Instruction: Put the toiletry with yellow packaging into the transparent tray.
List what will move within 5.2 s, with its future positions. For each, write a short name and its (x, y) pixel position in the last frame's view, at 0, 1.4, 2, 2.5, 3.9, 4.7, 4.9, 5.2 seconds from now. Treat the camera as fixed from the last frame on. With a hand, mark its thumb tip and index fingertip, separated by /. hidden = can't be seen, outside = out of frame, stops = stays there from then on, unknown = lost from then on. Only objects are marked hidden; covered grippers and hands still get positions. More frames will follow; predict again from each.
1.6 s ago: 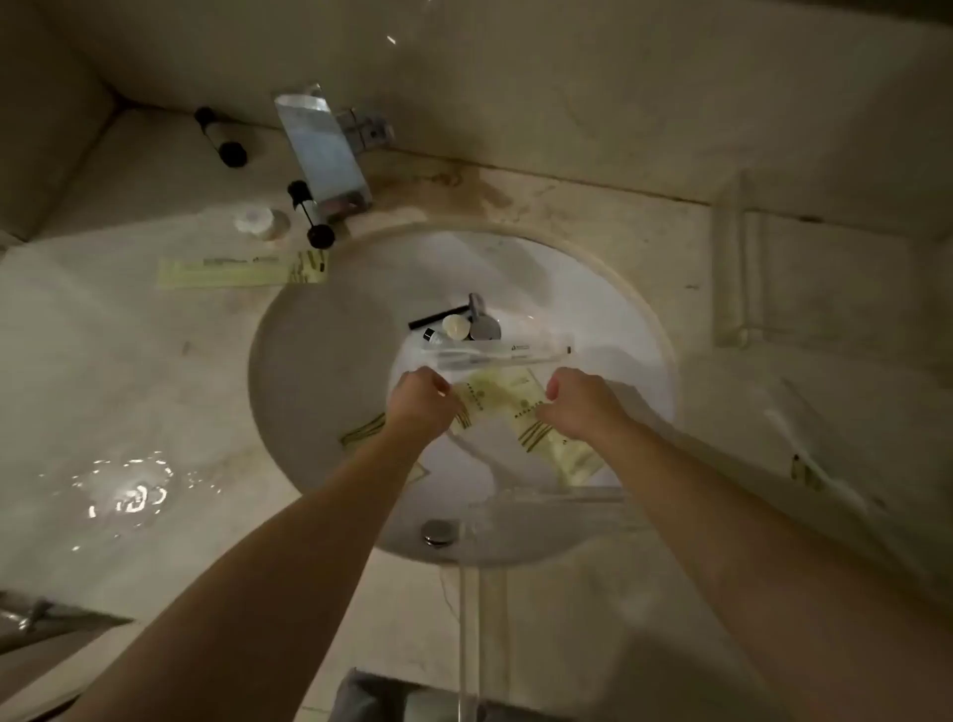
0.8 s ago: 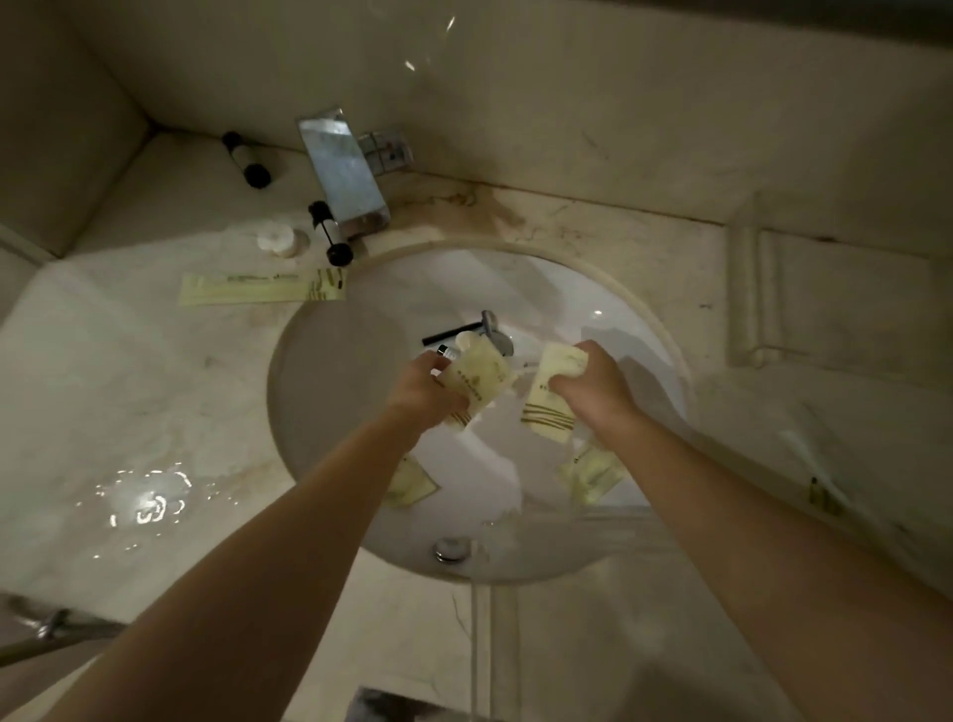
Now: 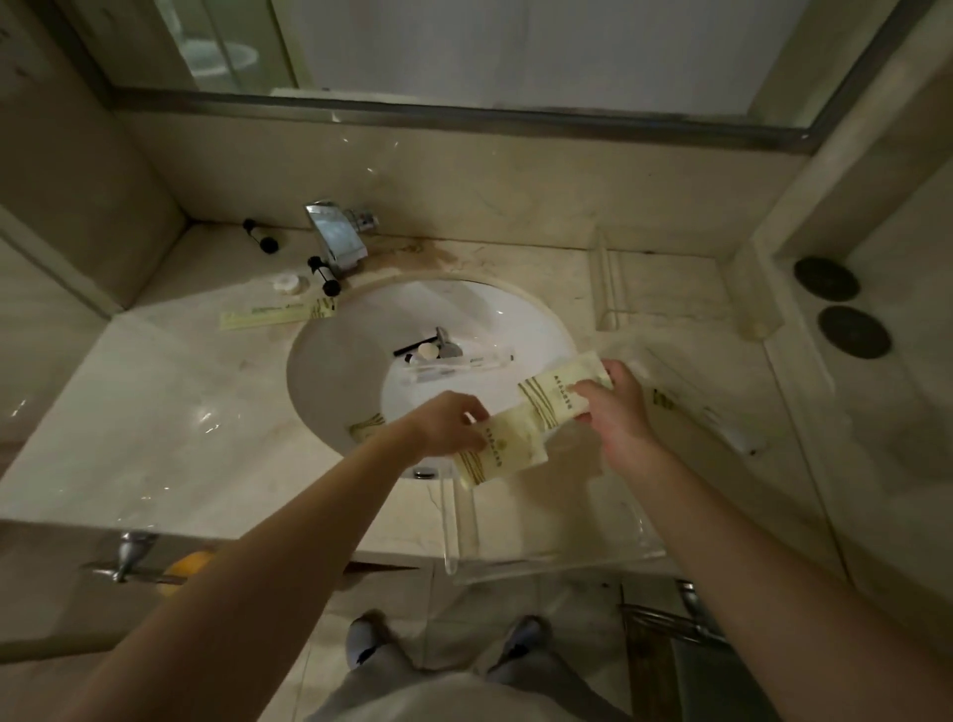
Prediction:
small yellow sachet: (502, 445) (445, 534) (367, 539) stops
small yellow sachet: (564, 390) (530, 533) (444, 536) (453, 536) stops
small yellow sachet: (366, 429) (366, 429) (366, 429) (366, 429) (383, 449) (391, 351) (397, 357) (404, 360)
small yellow sachet: (526, 416) (526, 416) (526, 416) (526, 416) (521, 443) (445, 336) (438, 339) (426, 347)
left hand: (480, 440)/(486, 425) (438, 519)/(451, 497) (356, 524)/(372, 503) (369, 486)/(378, 462) (382, 445)/(372, 421) (370, 346)/(379, 339) (378, 347)/(390, 338) (385, 348)/(395, 341)
right hand: (578, 387)/(581, 367) (544, 527)/(536, 505) (452, 528)/(451, 502) (433, 496)/(435, 476) (513, 413)/(518, 408) (448, 306)/(444, 316) (436, 314)/(427, 317) (422, 302)/(416, 336)

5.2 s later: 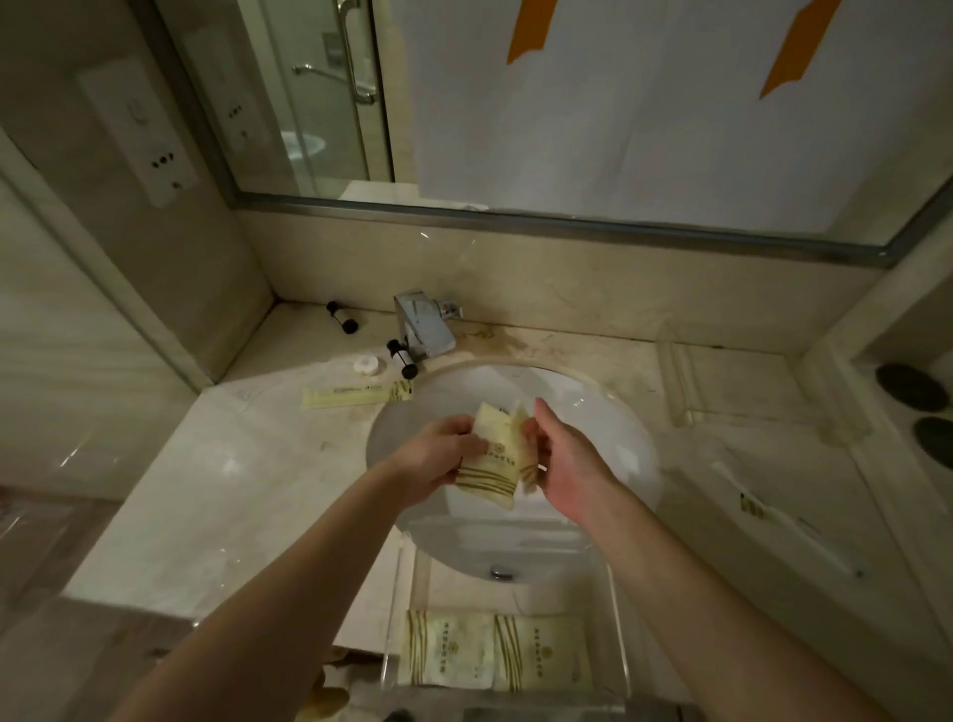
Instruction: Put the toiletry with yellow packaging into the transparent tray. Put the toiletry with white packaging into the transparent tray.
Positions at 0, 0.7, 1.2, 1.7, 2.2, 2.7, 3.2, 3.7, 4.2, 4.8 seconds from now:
small yellow sachet: (491, 454) (454, 546) (454, 631) (452, 636) (454, 638) (443, 643) stops
small yellow sachet: (527, 450) (545, 553) (549, 645) (537, 647) stops
long white toiletry packet: (786, 514) (786, 514) (786, 514) (786, 514) (786, 514) (786, 514) (786, 514) (786, 514) (778, 510) (698, 480)
left hand: (485, 448)/(496, 442) (451, 534)/(468, 525) (458, 610)/(474, 590) (448, 648)/(467, 599) (449, 647)/(469, 590) (489, 525)/(486, 516) (631, 487)/(626, 444) (651, 475)/(636, 429) (623, 465)/(608, 428) (550, 468)/(543, 446)
right hand: (525, 405)/(519, 439) (549, 528)/(557, 526) (559, 635)/(544, 614) (533, 668)/(529, 616) (529, 663)/(523, 608) (531, 544)/(532, 544) (676, 507)/(674, 492) (751, 504)/(755, 475) (744, 501)/(742, 489) (664, 469)/(662, 465)

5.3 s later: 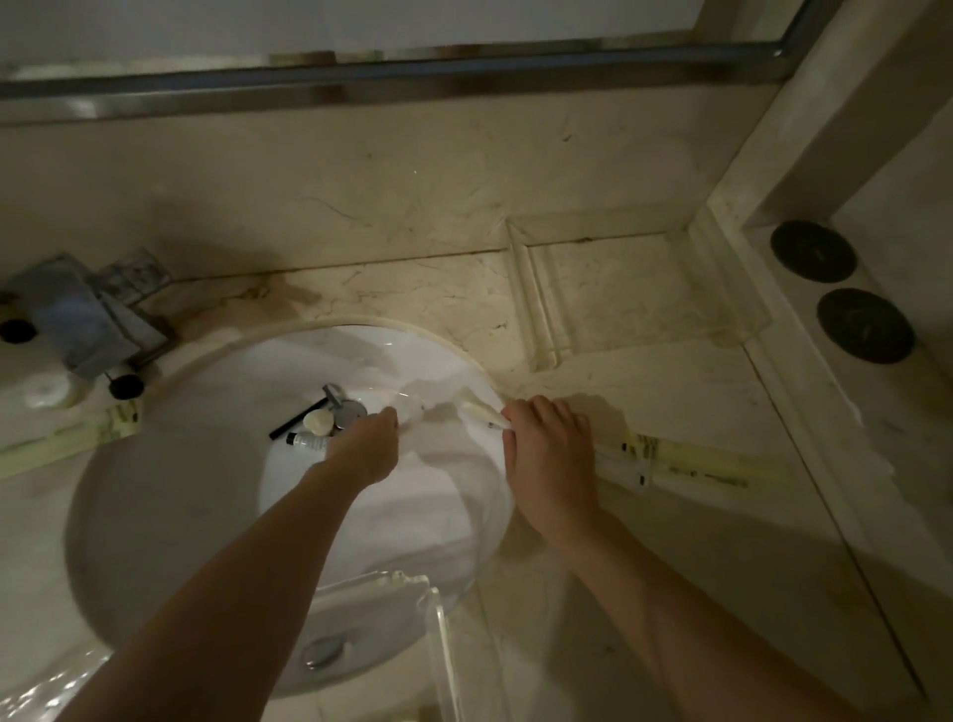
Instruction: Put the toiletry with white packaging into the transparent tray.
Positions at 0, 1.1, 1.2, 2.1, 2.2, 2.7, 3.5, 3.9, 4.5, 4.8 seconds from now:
long white toiletry packet: (351, 436) (146, 491) (116, 532) (114, 647) (129, 637) outside outside (56, 652) (295, 713) (301, 703)
long white toiletry packet: (552, 442) (404, 420) (389, 426) (354, 505) (360, 521) (268, 658) (284, 709) (341, 702) stops
left hand: (389, 431)/(384, 429) (107, 414)/(129, 399) (89, 435)/(115, 417) (90, 537)/(117, 518) (92, 538)/(113, 513) outside outside (86, 559)/(118, 534) (353, 636)/(368, 622) (329, 645)/(347, 646)
right hand: (513, 432)/(508, 426) (422, 346)/(393, 376) (404, 359)/(373, 391) (343, 429)/(344, 457) (336, 430)/(345, 476) (174, 679)/(208, 692) outside/(238, 700) (329, 621)/(334, 626) (479, 618)/(478, 611) (468, 610)/(470, 605)

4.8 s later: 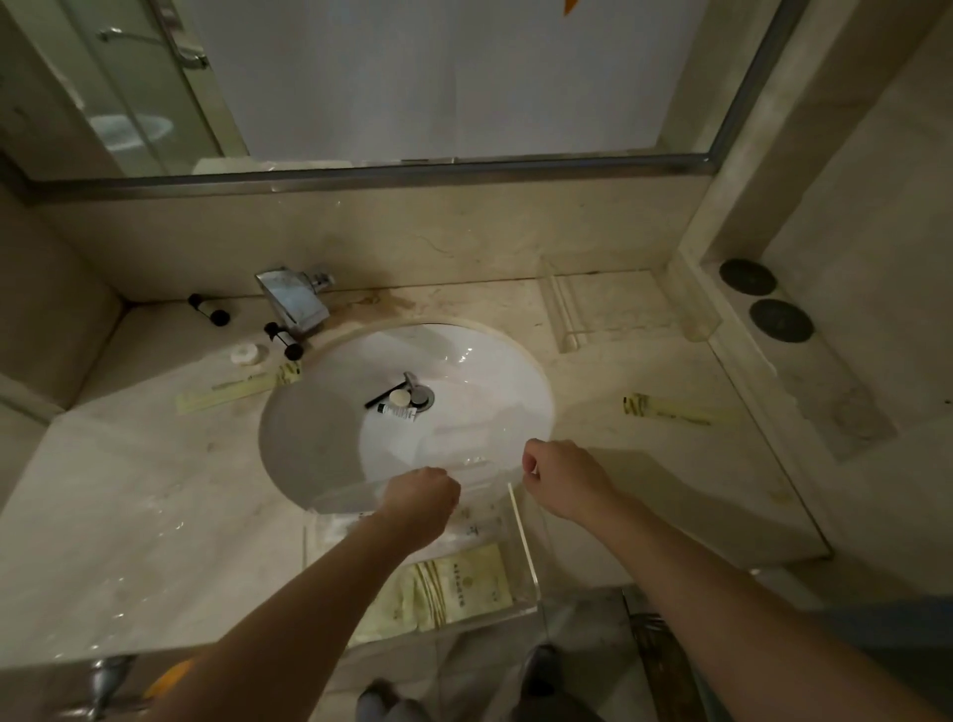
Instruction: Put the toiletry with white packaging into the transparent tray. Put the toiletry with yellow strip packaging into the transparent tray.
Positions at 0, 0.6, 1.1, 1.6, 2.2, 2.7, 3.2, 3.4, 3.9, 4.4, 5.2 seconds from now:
long yellow strip packet: (238, 389) (238, 389) (238, 389) (240, 382) (241, 386) (295, 389) (390, 372) (408, 360) (431, 358) (388, 374) (358, 395)
long yellow strip packet: (676, 411) (676, 411) (687, 407) (661, 403) (627, 400) (616, 405) (587, 411) (585, 404) (497, 349) (469, 352) (441, 374)
left hand: (439, 494)/(447, 504) (480, 427)/(476, 426) (402, 391)/(391, 371) (301, 393)/(278, 377) (263, 390)/(264, 384) (314, 381)/(308, 375) (396, 368)/(393, 365) (407, 360)/(406, 364) (414, 329)/(426, 325) (389, 356)/(397, 343) (321, 383)/(322, 375)
right hand: (529, 468)/(529, 468) (606, 441)/(603, 427) (639, 420)/(641, 405) (615, 441)/(624, 416) (580, 420)/(609, 397) (546, 442)/(578, 425) (549, 460)/(557, 443) (545, 462)/(549, 436) (548, 338)/(544, 336) (528, 334)/(510, 332) (467, 388)/(458, 377)

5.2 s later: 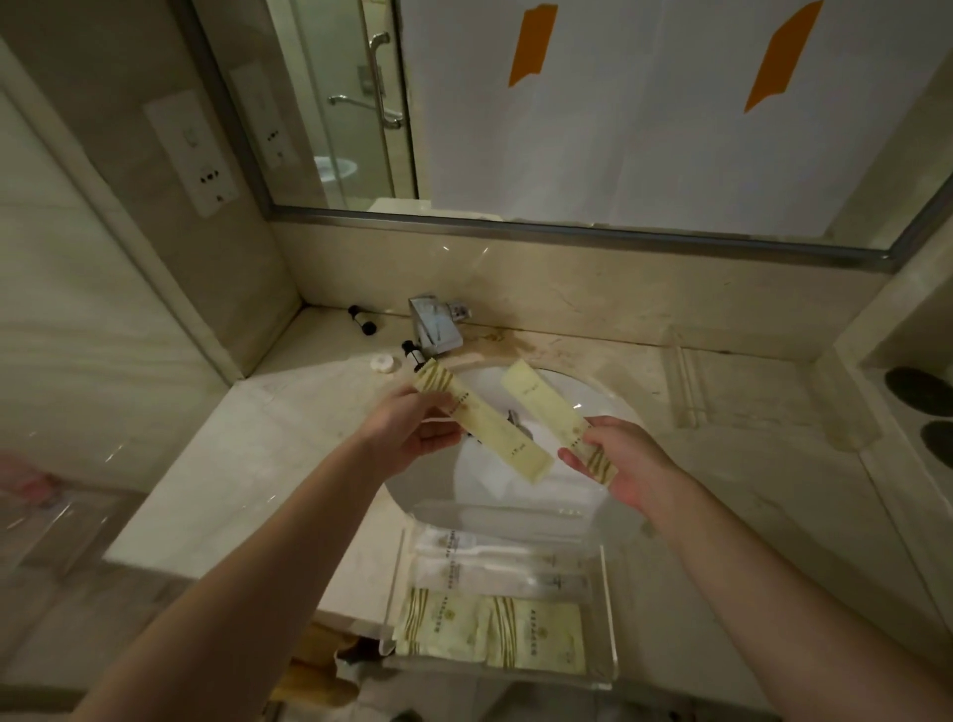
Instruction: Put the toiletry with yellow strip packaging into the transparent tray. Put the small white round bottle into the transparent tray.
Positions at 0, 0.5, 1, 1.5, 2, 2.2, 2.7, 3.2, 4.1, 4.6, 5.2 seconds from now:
long yellow strip packet: (484, 421) (475, 503) (495, 574) (485, 580) stops
long yellow strip packet: (558, 420) (551, 446) (576, 470) (535, 493) (492, 532) (491, 543) stops
small white round bottle: (500, 433) (500, 433) (500, 433) (500, 433) (500, 433) (500, 433) (500, 433) (500, 433) (500, 433) (494, 434) (484, 419)
left hand: (453, 403)/(455, 396) (425, 484)/(431, 471) (429, 556)/(441, 546) (470, 506)/(479, 495) (425, 510)/(443, 510) (423, 511)/(435, 515) (436, 517)/(418, 501) (425, 442)/(415, 435) (392, 380)/(384, 354) (394, 369)/(389, 359) (395, 377)/(377, 360)
right hand: (579, 439)/(572, 427) (544, 468)/(550, 446) (569, 482)/(574, 461) (538, 494)/(532, 491) (548, 539)/(548, 536) (539, 542)/(547, 536) (547, 528)/(559, 524) (516, 457)/(518, 457) (497, 440)/(490, 426) (489, 442)/(487, 432) (486, 419)/(480, 410)

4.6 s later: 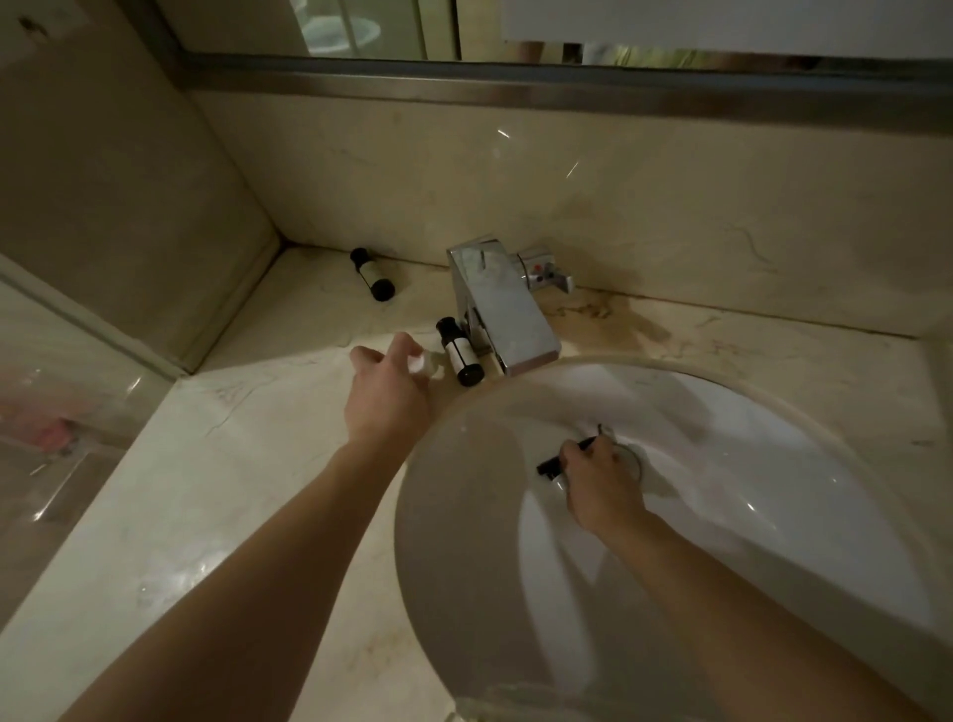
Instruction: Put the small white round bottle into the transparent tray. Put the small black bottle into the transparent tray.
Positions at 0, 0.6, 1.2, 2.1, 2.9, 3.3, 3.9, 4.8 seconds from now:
small white round bottle: (417, 362) (411, 387) (517, 590) outside outside outside outside outside
small white round bottle: (581, 462) (577, 464) (609, 557) outside outside outside outside outside
left hand: (423, 370)/(415, 349) (424, 396)/(393, 359) (581, 619)/(504, 559) outside outside outside outside outside
right hand: (575, 477)/(569, 457) (583, 467)/(571, 447) (611, 542)/(600, 524) outside outside outside outside outside/(649, 710)

